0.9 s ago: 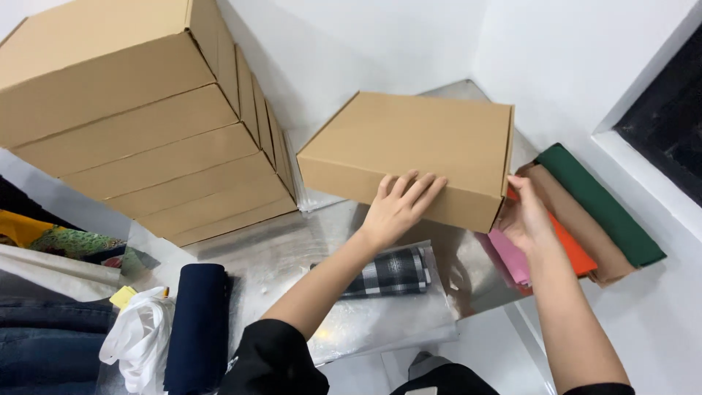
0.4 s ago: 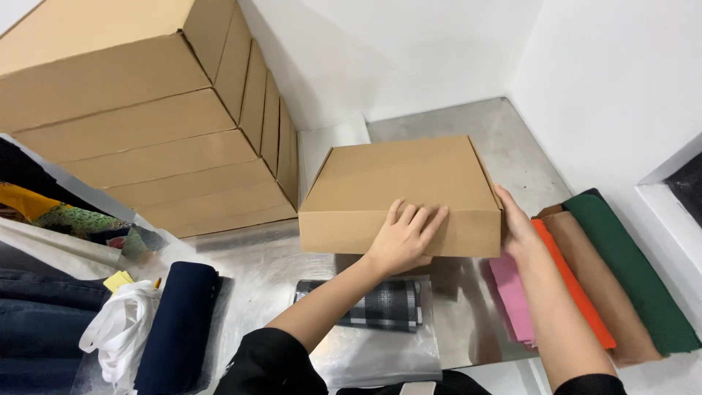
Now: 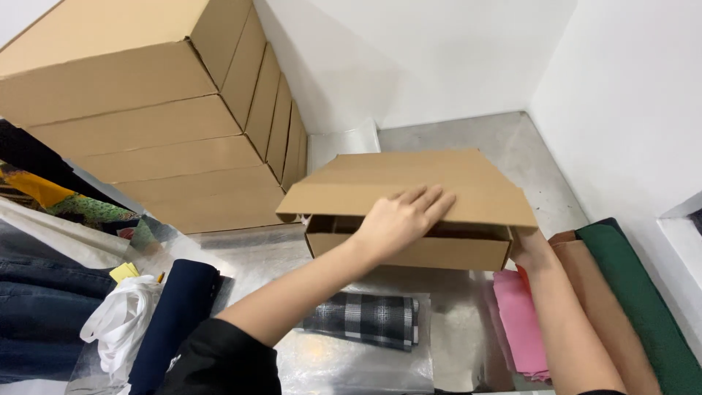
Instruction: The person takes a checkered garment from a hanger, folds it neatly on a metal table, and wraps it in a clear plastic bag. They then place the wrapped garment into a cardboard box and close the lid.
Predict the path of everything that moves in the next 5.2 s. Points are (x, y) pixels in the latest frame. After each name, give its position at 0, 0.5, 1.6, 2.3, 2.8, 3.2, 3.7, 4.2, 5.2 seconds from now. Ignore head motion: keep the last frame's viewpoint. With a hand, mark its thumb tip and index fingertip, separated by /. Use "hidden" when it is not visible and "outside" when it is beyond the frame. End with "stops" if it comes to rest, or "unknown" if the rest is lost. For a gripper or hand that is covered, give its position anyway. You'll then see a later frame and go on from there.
brown cardboard box with hinged lid: (408, 211) (406, 184) (413, 184) (413, 184) (413, 184) (413, 184) (412, 180) (399, 189) (391, 245)
checkered garment in clear plastic bag: (360, 326) (360, 326) (359, 322) (348, 312) (414, 182) (401, 212) (401, 212) (401, 212) hidden
left hand: (437, 206)/(448, 196) (359, 67)/(394, 26) (292, 305)/(282, 311) (276, 314)/(277, 308) (347, 186)/(344, 178) (349, 210)/(342, 198) (335, 257)/(335, 249) (305, 262)/(306, 250) (298, 326)/(295, 312)
right hand: (494, 203)/(490, 201) (493, 221)/(489, 194) (435, 315)/(441, 316) (395, 325)/(417, 299) (467, 173)/(479, 142) (469, 167)/(469, 152) (465, 108)/(480, 96) (471, 161)/(482, 145) (482, 357)/(481, 349)

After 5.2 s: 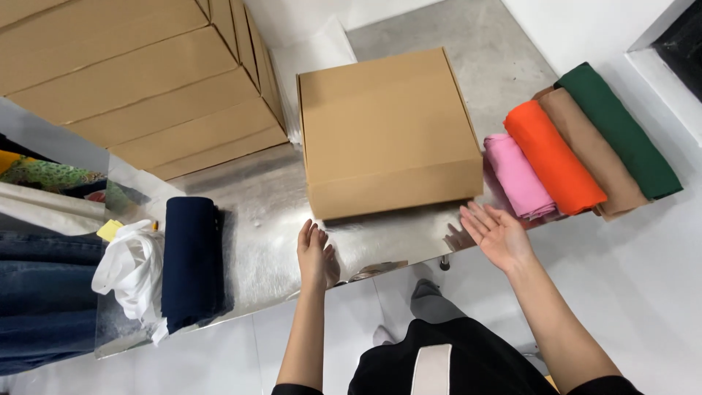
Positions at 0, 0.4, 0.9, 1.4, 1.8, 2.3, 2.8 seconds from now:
brown cardboard box with hinged lid: (387, 134) (387, 134) (388, 133) (404, 98) (401, 65) (386, 57) (398, 108)
left hand: (315, 231)/(308, 222) (314, 209)/(303, 198) (316, 171)/(306, 172) (258, 138)/(283, 124) (243, 105)/(269, 87) (273, 75)/(249, 69) (254, 103)/(264, 106)
right hand: (489, 211)/(486, 206) (492, 185)/(502, 167) (448, 150)/(463, 146) (543, 68)/(501, 75) (550, 47)/(522, 38) (513, 22)/(520, 4) (519, 51)/(491, 61)

